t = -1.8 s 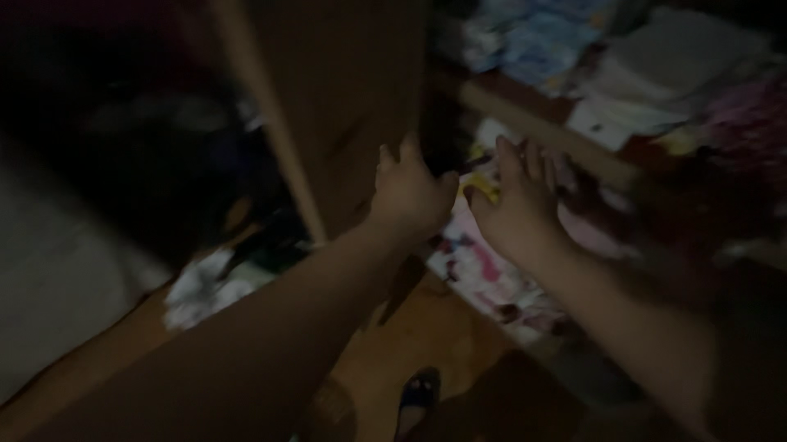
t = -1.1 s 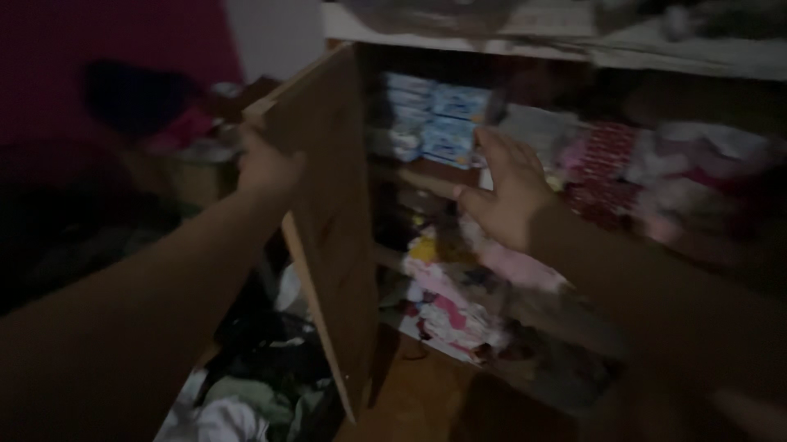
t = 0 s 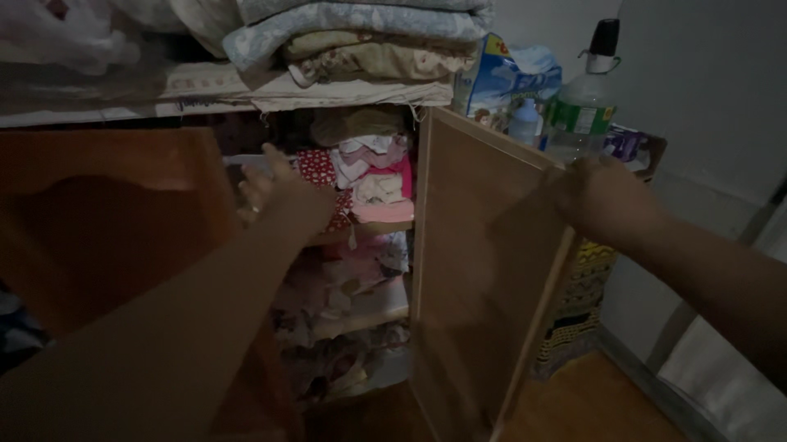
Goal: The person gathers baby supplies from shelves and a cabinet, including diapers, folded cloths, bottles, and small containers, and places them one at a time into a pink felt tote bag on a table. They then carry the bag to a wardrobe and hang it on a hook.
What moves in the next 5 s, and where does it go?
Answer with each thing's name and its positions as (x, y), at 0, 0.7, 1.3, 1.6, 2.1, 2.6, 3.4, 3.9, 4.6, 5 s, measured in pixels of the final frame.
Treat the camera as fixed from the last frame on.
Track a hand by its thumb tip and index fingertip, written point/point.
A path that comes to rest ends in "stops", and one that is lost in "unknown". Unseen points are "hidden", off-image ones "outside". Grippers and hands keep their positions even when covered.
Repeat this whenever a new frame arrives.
wooden cabinet door: (141, 289) (153, 286) (137, 257) (139, 241) (118, 258) (118, 258) hidden hidden hidden hidden
wooden cabinet door: (482, 276) (361, 265) (353, 213) (346, 200) (332, 210) hidden hidden hidden hidden hidden
left hand: (333, 188)/(263, 145) (207, 193)/(145, 142) (202, 169)/(166, 123) (224, 166)/(158, 123) (181, 198)/(116, 152) outside unknown
right hand: (556, 197)/(548, 164) (315, 206)/(293, 166) (287, 207)/(246, 183) (270, 202)/(236, 181) (237, 231)/(202, 216) outside unknown

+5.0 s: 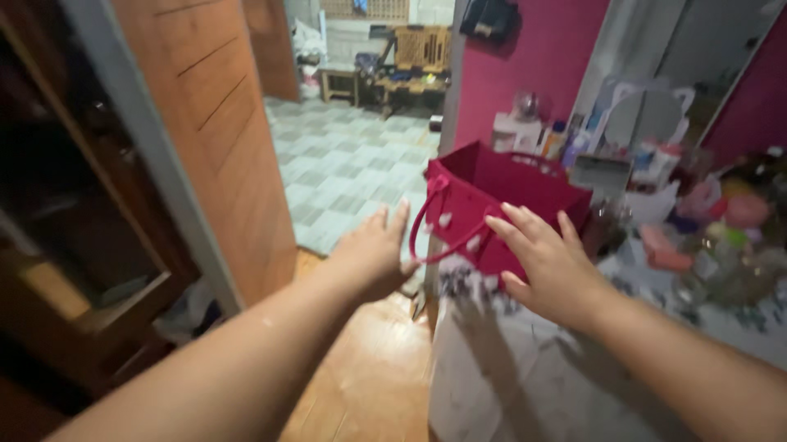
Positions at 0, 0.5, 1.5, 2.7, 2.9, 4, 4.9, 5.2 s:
pink felt tote bag with pompoms: (502, 211) (507, 220) (506, 236) (448, 261) (425, 257) outside outside outside
left hand: (417, 263)/(402, 195) (479, 215)/(459, 245) (457, 260)/(466, 284) (432, 152)/(437, 159) (420, 142)/(426, 154) outside outside outside
right hand: (505, 279)/(491, 216) (507, 262)/(505, 233) (567, 249)/(566, 229) (497, 290)/(494, 304) (477, 249)/(471, 262) (51, 378)/(62, 345) outside outside

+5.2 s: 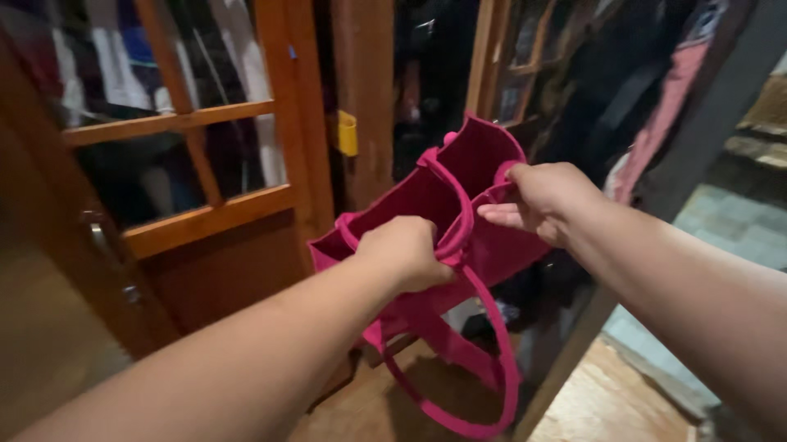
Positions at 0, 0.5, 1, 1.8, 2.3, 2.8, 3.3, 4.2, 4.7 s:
pink felt tote bag with pompoms: (437, 233) (496, 212) (504, 204) (449, 189) (495, 122) (574, 67) (621, 74) (637, 29) (726, 12)
left hand: (454, 280)/(427, 253) (504, 234)/(477, 205) (510, 154)/(517, 169) outside/(535, 30) (539, 18)/outside outside outside outside outside
right hand: (510, 172)/(498, 181) (580, 160)/(569, 165) (564, 145)/(552, 147) (500, 76)/(502, 72) outside outside outside outside outside

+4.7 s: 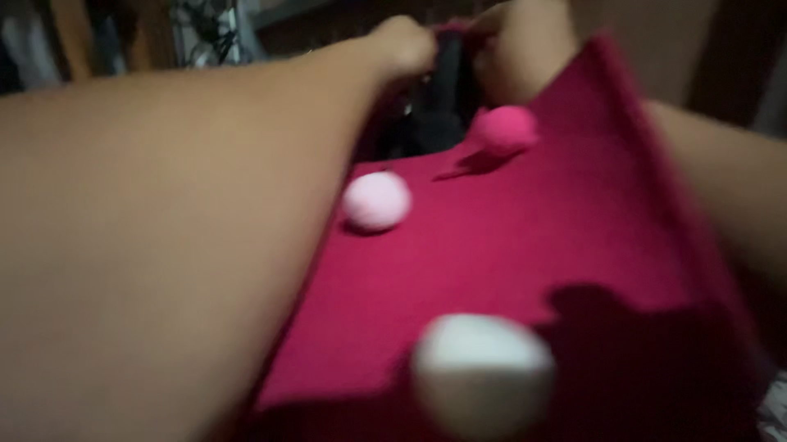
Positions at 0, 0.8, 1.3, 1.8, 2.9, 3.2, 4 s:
pink felt tote bag with pompoms: (480, 258) (398, 299) (325, 277) (347, 408) (347, 408) (347, 408) (333, 263)
left hand: (420, 46)/(425, 68) (408, 73)/(409, 68) (285, 29)/(262, 26) outside outside/(348, 333) (282, 316)/(111, 153) outside/(331, 79)
right hand: (487, 46)/(473, 15) (486, 79)/(493, 54) (482, 74)/(467, 59) (499, 101)/(496, 56) outside outside/(720, 289) (503, 99)/outside

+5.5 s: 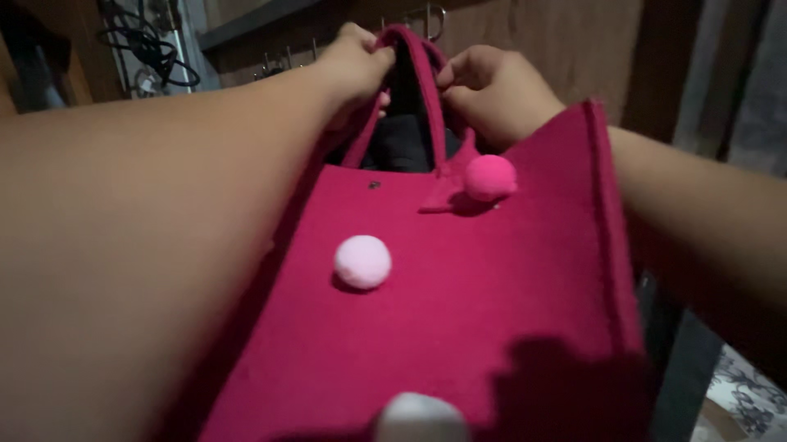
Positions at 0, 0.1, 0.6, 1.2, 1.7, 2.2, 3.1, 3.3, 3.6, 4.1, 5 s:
pink felt tote bag with pompoms: (430, 295) (413, 305) (394, 319) (417, 388) stops
left hand: (391, 55)/(381, 48) (395, 43)/(391, 31) (387, 34)/(394, 13) (339, 69)/(336, 8) (314, 109)/(293, 23) (394, 250)/(344, 102) unknown
right hand: (452, 95)/(448, 85) (450, 88)/(448, 83) (454, 46)/(464, 39) (480, 84)/(484, 27) (574, 123)/(549, 72) outside unknown

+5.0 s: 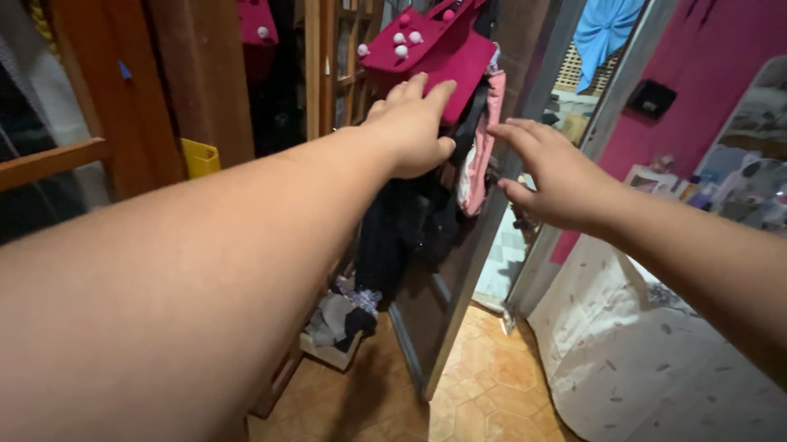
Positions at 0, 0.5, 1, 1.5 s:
left hand: (449, 150)/(448, 80) (475, 190)/(480, 126) (468, 217)/(477, 152) (447, 212)/(458, 146)
right hand: (502, 190)/(489, 128) (527, 231)/(517, 173) (547, 245)/(541, 184) (529, 234)/(526, 173)

